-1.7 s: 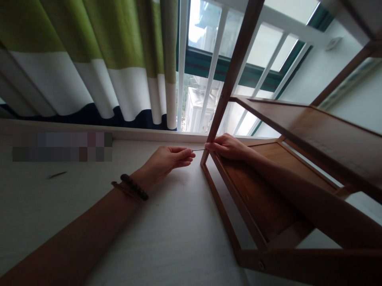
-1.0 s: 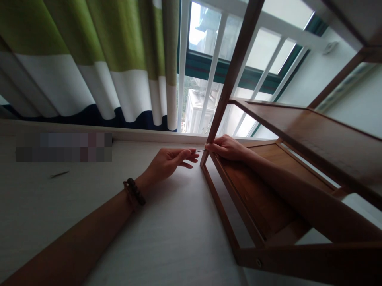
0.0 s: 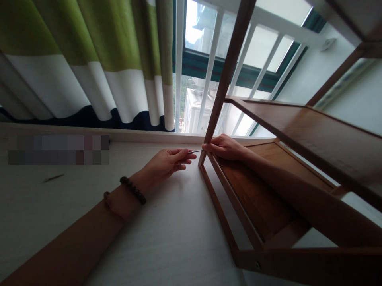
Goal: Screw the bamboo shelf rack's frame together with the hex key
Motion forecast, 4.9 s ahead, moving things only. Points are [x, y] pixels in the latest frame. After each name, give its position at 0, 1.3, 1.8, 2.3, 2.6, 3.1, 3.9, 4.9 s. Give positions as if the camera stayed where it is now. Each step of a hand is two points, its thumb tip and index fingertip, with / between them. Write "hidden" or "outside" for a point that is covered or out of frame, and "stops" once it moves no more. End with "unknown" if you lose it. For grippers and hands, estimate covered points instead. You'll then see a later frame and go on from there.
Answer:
left hand: [190, 150]/[194, 153] [190, 153]/[192, 163] [188, 150]/[195, 153] [188, 150]/[188, 160] [187, 149]/[186, 158] [186, 148]/[185, 158] [189, 152]/[187, 160] [190, 147]/[192, 146]

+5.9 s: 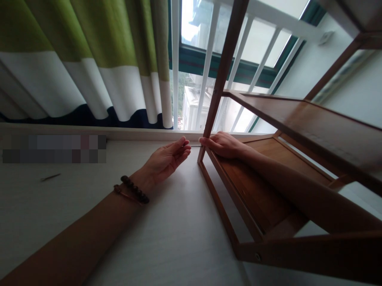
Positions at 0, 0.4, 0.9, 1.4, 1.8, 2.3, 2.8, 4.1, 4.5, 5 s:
left hand: [184, 139]/[187, 143] [188, 151]/[189, 145] [187, 150]/[187, 149] [187, 149]/[187, 158] [187, 150]/[187, 159] [190, 146]/[189, 149] [187, 148]/[191, 144] [188, 150]/[191, 151] [187, 146]/[188, 159] [188, 146]/[188, 155]

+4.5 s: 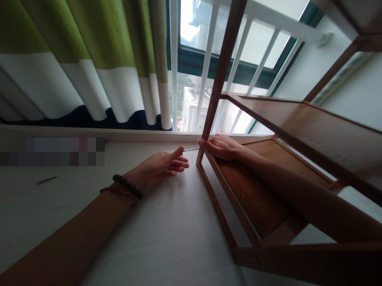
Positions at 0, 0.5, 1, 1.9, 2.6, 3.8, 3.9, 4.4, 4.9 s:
left hand: [185, 149]/[187, 161] [187, 148]/[187, 157] [187, 147]/[192, 149] [188, 152]/[189, 159] [187, 154]/[187, 162] [187, 149]/[184, 160] [188, 151]/[184, 159] [187, 156]/[187, 157] [183, 144]/[190, 148]

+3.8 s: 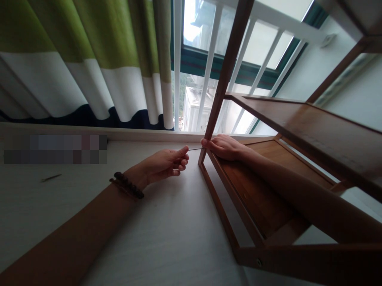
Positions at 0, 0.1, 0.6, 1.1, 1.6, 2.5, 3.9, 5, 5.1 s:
left hand: [190, 149]/[187, 159] [191, 150]/[187, 159] [189, 156]/[189, 156] [186, 143]/[192, 148] [189, 155]/[192, 155] [191, 150]/[191, 156] [189, 146]/[196, 149] [187, 142]/[187, 148] [186, 143]/[186, 148]

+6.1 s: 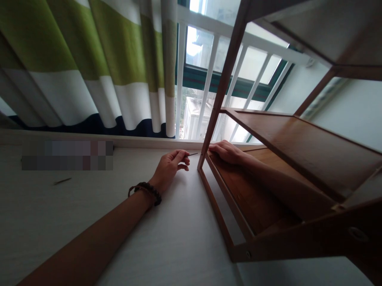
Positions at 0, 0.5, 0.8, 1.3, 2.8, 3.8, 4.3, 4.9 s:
bamboo shelf rack: [290, 143] [288, 139] [284, 137] [281, 137] [310, 135] [291, 113] [269, 99] [269, 100]
left hand: [187, 152]/[190, 156] [193, 153]/[198, 155] [201, 155]/[202, 161] [200, 153]/[201, 159] [205, 193]/[204, 186] [216, 224]/[209, 195] [169, 194]/[163, 182] [237, 239]/[237, 224]
right hand: [209, 147]/[215, 157] [208, 144]/[213, 157] [207, 144]/[210, 157] [204, 146]/[208, 157] [257, 167]/[254, 167] [349, 186]/[313, 172] [323, 198]/[301, 179] [304, 242]/[313, 240]

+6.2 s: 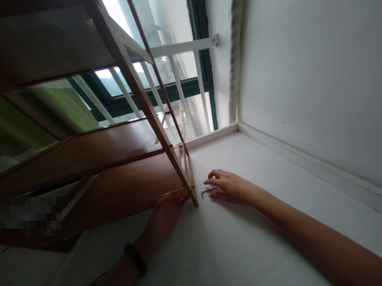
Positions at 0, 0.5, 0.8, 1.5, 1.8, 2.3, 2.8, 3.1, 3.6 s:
metal hex key: [208, 191] [205, 199] [210, 198] [203, 189] [200, 184] [201, 188] [201, 187] [201, 190] [202, 191]
bamboo shelf rack: [101, 139] [104, 143] [102, 147] [109, 147] [107, 149] [110, 147] stops
left hand: [171, 192]/[186, 191] [175, 187]/[195, 184] [176, 187]/[196, 186] [179, 188]/[195, 188] stops
right hand: [211, 195]/[205, 189] [206, 198]/[205, 200] [212, 193]/[212, 198] [209, 186]/[200, 186] [207, 182]/[205, 181] [208, 187]/[208, 186] [209, 188]/[208, 187] [211, 194]/[209, 193] [211, 195]/[209, 194]

